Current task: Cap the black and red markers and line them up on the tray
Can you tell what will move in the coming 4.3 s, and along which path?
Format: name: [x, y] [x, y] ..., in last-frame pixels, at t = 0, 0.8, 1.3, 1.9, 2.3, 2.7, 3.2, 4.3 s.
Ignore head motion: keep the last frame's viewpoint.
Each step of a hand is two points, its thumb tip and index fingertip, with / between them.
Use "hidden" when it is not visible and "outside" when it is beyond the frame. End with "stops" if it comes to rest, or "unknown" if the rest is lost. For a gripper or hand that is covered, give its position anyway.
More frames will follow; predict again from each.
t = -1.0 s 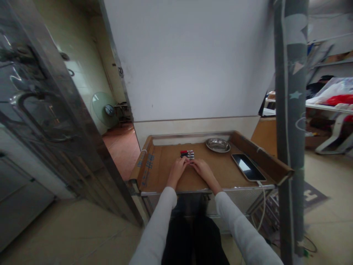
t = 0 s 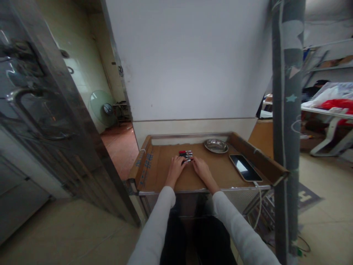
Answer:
black marker: [186, 161] [170, 157] stops
left hand: [188, 163]/[187, 162] [171, 158]/[174, 157] [185, 161]/[186, 161] [185, 162]/[185, 162] [185, 161]/[185, 161] [186, 161]/[187, 162] [186, 161]/[188, 157] [185, 159]/[186, 158]

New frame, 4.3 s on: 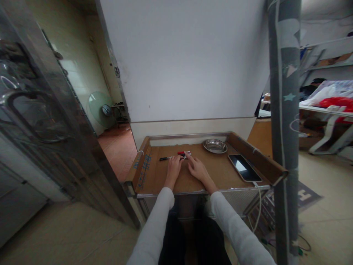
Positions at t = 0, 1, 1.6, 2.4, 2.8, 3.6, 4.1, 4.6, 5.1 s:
black marker: [183, 158] [166, 158] stops
black marker: [185, 157] [185, 157] [185, 157] [186, 157] [186, 158] [187, 158] [188, 162] [186, 159] [168, 160]
left hand: [183, 160]/[184, 159] [169, 159]/[170, 157] [170, 169]/[175, 165] [186, 161]/[188, 160] [185, 159]/[187, 160] [186, 160]/[189, 159] [189, 163]/[189, 161] [187, 161]/[188, 160] [170, 161]/[172, 159]
right hand: [190, 164]/[185, 153] [193, 163]/[189, 157] [194, 162]/[192, 160] [193, 160]/[193, 160] [192, 160]/[192, 160] [190, 161]/[188, 160] [196, 159]/[195, 159] [192, 161]/[189, 157] [195, 161]/[193, 158]

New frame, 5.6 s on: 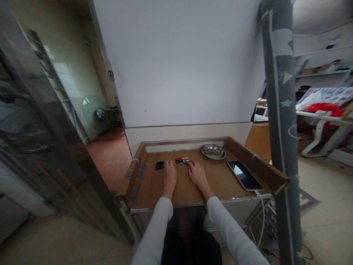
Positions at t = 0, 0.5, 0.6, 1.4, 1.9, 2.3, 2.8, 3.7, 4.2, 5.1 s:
black marker: [182, 162] [183, 161] [183, 161] [185, 163] [186, 170] [184, 170] [186, 170] [166, 168] [159, 169] [161, 169]
left hand: [171, 167]/[175, 164] [181, 166]/[182, 165] [182, 166]/[182, 165] [184, 165]/[188, 164] [187, 171]/[186, 169] [184, 172]/[184, 170] [184, 172]/[185, 170] [169, 169]/[170, 166] [167, 167]/[167, 165] [178, 165]/[179, 161]
right hand: [191, 168]/[188, 162] [192, 167]/[192, 166] [192, 166]/[192, 166] [188, 167]/[185, 166] [194, 166]/[192, 165] [191, 170]/[187, 170] [193, 170]/[190, 169] [193, 170]/[191, 169] [191, 167]/[188, 161] [191, 165]/[189, 162]

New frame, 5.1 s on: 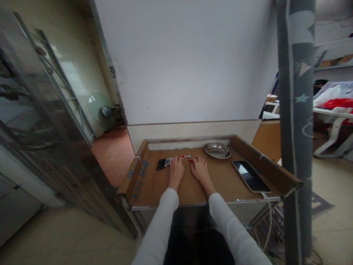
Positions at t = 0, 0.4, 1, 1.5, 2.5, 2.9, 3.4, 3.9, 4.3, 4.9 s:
red marker: [184, 157] [184, 157] [184, 157] [185, 157] [185, 168] [188, 167] [165, 166] [164, 172] [165, 174] [159, 176]
left hand: [180, 164]/[181, 159] [182, 163]/[181, 160] [187, 165]/[186, 164] [185, 161]/[186, 158] [188, 169]/[187, 168] [188, 169]/[188, 168] [170, 167]/[170, 163] [176, 169]/[180, 163] [179, 170]/[182, 169] [174, 168]/[174, 169]
right hand: [193, 164]/[191, 161] [193, 164]/[193, 163] [192, 165]/[191, 165] [192, 167]/[191, 166] [197, 168]/[197, 168] [194, 170]/[192, 167] [194, 172]/[190, 164] [195, 172]/[191, 169] stops

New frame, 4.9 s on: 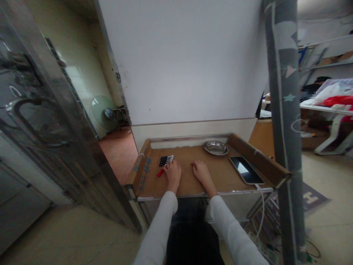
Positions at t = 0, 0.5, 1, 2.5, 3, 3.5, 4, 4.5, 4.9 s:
red marker: [162, 172] [162, 171] [162, 170] [187, 157] [185, 155] [183, 157] [185, 157] stops
left hand: [175, 164]/[176, 164] [176, 164]/[177, 164] [176, 164]/[177, 164] [186, 157]/[183, 156] [179, 155]/[178, 152] [180, 159]/[181, 157] [180, 158]/[185, 157] [183, 159]/[185, 158] [184, 158]/[186, 158]
right hand: [195, 166]/[192, 165] [195, 166]/[192, 165] [195, 166]/[192, 165] [192, 157]/[191, 157] [193, 156]/[192, 156] [194, 156]/[195, 155] [188, 161]/[185, 160] [191, 159]/[189, 160] [190, 158]/[188, 158]

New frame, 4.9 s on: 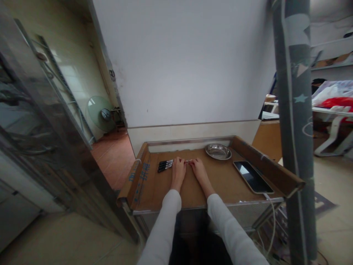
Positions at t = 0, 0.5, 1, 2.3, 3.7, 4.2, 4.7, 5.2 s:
black marker: [164, 169] [164, 169] [162, 170] [187, 170] [191, 166] [184, 162] [187, 166] [188, 165]
left hand: [184, 164]/[186, 163] [183, 161]/[186, 160] [176, 164]/[177, 162] [189, 171]/[189, 167] [189, 168]/[189, 165] [180, 164]/[180, 160] [184, 167]/[185, 166] [183, 166]/[187, 163]

